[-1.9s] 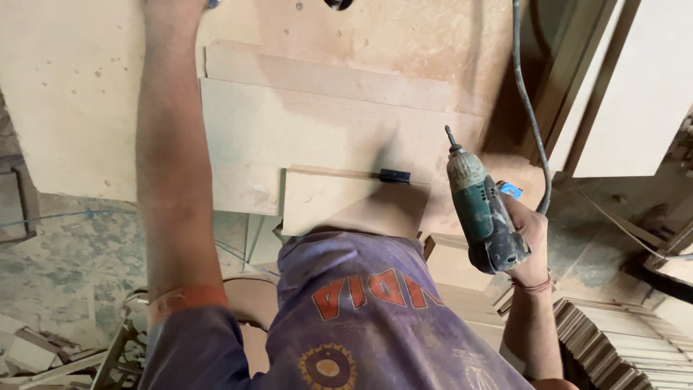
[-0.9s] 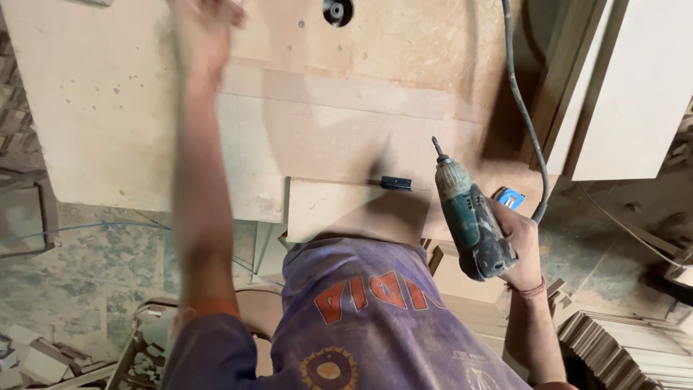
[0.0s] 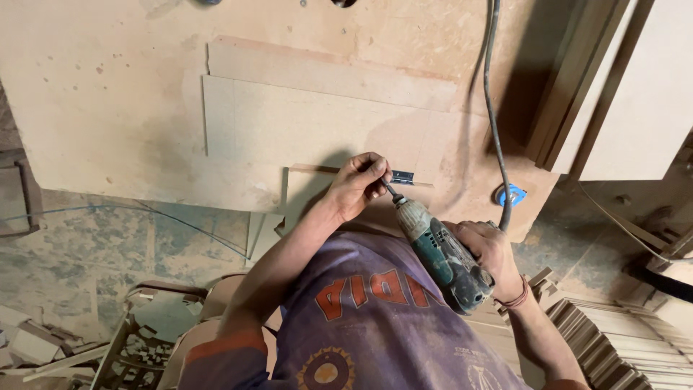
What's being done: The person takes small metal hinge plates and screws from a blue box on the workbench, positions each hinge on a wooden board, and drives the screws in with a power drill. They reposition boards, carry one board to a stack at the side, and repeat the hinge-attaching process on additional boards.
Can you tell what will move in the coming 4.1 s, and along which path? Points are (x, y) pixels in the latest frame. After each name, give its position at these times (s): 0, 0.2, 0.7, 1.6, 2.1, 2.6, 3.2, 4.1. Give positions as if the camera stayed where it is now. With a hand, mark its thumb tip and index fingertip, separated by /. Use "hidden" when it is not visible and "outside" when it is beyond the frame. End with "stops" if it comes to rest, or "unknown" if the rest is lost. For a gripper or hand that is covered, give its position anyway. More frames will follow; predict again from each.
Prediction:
green corded power drill: (439, 251) (442, 251) (448, 253) (441, 240) (441, 237) (443, 239) (436, 222) (432, 218)
small black screw: (382, 178) (387, 177) (393, 186) (403, 181) stops
left hand: (383, 162)/(383, 170) (382, 165)/(384, 172) (395, 177)/(392, 185) (390, 196)/(391, 178) (390, 196)/(390, 179) (392, 201)/(394, 177) (476, 272)/(480, 243) (463, 269)/(469, 238)
right hand: (448, 258)/(443, 223) (449, 256)/(446, 224) (459, 261)/(455, 231) (457, 252)/(447, 220) (454, 251)/(447, 219) (458, 252)/(452, 220) (465, 251)/(460, 222) (464, 249)/(450, 213)

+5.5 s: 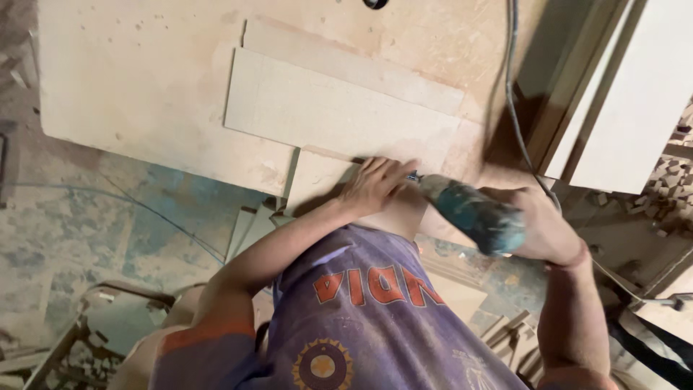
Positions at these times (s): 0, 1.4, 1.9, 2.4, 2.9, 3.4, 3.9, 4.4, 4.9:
green corded power drill: (472, 212) (327, 200) (326, 195) (333, 171) (405, 35) (417, 3) stops
small rectangular wooden board: (355, 195) (278, 175) (286, 175) stops
small black metal hinge: hidden hidden hidden hidden hidden hidden outside (253, 102) (252, 140)
left hand: (408, 187)/(413, 159) (250, 163)/(230, 122) (257, 161)/(235, 115) (256, 149)/(235, 107) outside outside outside (247, 106)/(250, 80) (249, 144)/(255, 118)
right hand: (477, 239)/(474, 207) (341, 216)/(351, 190) (337, 215)/(349, 186) (346, 189)/(359, 164) (415, 71)/(435, 28) (468, 49)/(504, 11) (474, 100)/(484, 86) (269, 116)/(265, 104) (269, 154)/(271, 140)

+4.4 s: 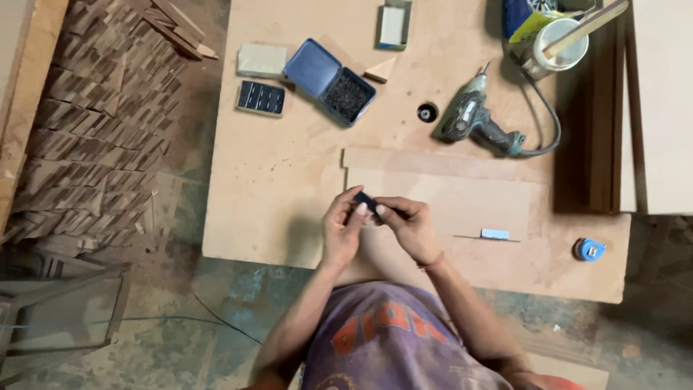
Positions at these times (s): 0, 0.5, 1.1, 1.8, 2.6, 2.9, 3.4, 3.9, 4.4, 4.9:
small black metal hinge: (366, 203) (375, 229) (387, 236) (382, 243) (378, 231) stops
left hand: (363, 206)/(361, 187) (374, 233)/(374, 212) (385, 241)/(385, 221) (380, 246)/(382, 228) (380, 241)/(383, 234) (374, 239)/(374, 222) (371, 225)/(349, 189) (378, 229)/(352, 188) (376, 229)/(351, 191) (380, 248)/(372, 236)
right hand: (380, 210)/(375, 202) (390, 237)/(390, 226) (401, 245)/(401, 235) (397, 248)/(394, 245) (389, 231)/(390, 225) (390, 241)/(387, 234) stops

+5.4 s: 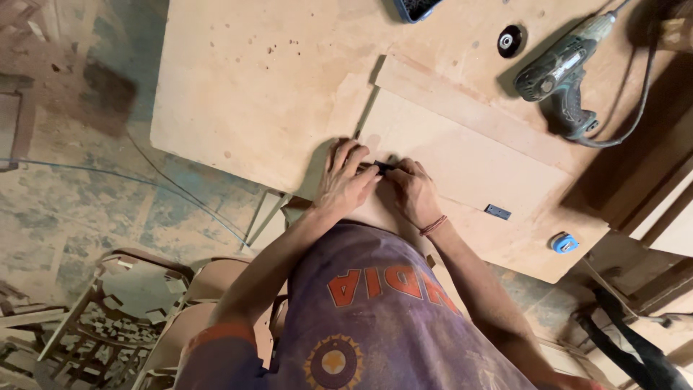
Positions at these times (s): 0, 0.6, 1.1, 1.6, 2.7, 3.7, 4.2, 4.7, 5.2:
green corded power drill: (559, 63) (559, 63) (559, 63) (559, 63) (559, 63) (560, 56) (511, 176) (472, 237) (451, 235)
small black screw: hidden hidden hidden outside hidden outside (490, 78) (422, 163) (435, 166)
left hand: (378, 181)/(374, 169) (377, 179)/(375, 169) (378, 179)/(374, 168) (373, 175)/(373, 165) (373, 168)/(375, 156) (375, 179)/(374, 165) (379, 186)/(381, 167) (374, 193)/(381, 174) (374, 189)/(381, 176)
right hand: (395, 182)/(386, 172) (399, 167)/(391, 149) outside outside outside (535, 85)/(578, 48) (518, 191)/(531, 152) (499, 247)/(486, 208) (463, 244)/(459, 215)

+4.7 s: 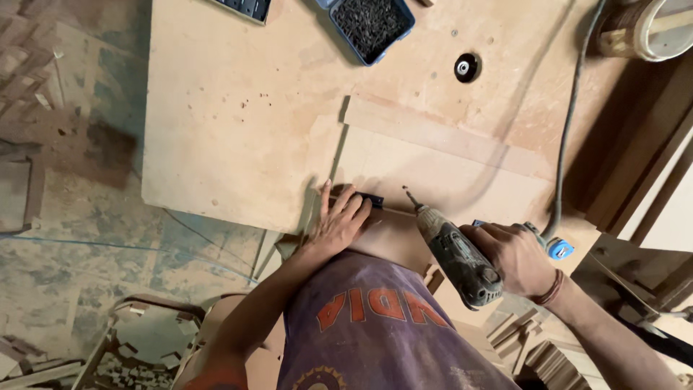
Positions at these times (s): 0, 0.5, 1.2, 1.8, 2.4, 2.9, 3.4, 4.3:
green corded power drill: (458, 258) (437, 257) (480, 257) (430, 297) (422, 298) (421, 298) (429, 289) (423, 275)
small black screw: (405, 187) (418, 189) (398, 203) (380, 216) (363, 225) (379, 223) (393, 206) (385, 204)
left hand: (363, 221)/(367, 202) (362, 218)/(368, 205) (410, 190)/(416, 181) (365, 207)/(371, 206) (363, 216)/(365, 222) (379, 218)/(383, 227) (362, 216)/(364, 204) (360, 214)/(366, 207)
right hand: (488, 264)/(470, 226) (452, 265)/(445, 236) (481, 269)/(485, 238) (434, 294)/(436, 266) (423, 296)/(422, 269) (429, 290)/(426, 268) (439, 287)/(437, 263) (433, 281)/(430, 252)

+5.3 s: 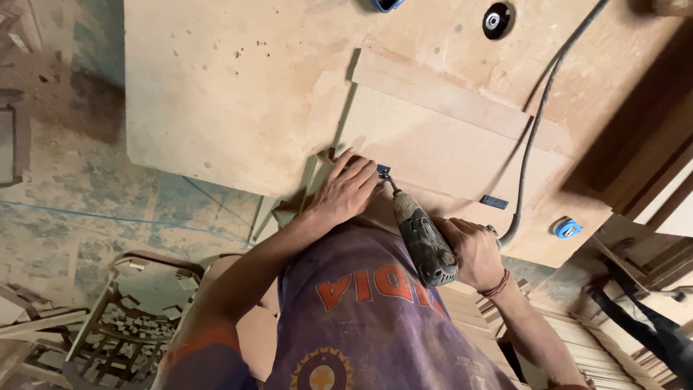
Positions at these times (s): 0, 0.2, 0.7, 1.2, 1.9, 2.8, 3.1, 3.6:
green corded power drill: (423, 238) (422, 238) (423, 236) (423, 236) (424, 235) (433, 227) stops
right hand: (433, 251)/(431, 219) (431, 250)/(429, 218) (431, 249)/(429, 216) (430, 248)/(428, 216) (430, 249)/(429, 216) (459, 246)/(470, 213) (462, 247)/(475, 213) (457, 242)/(472, 207)

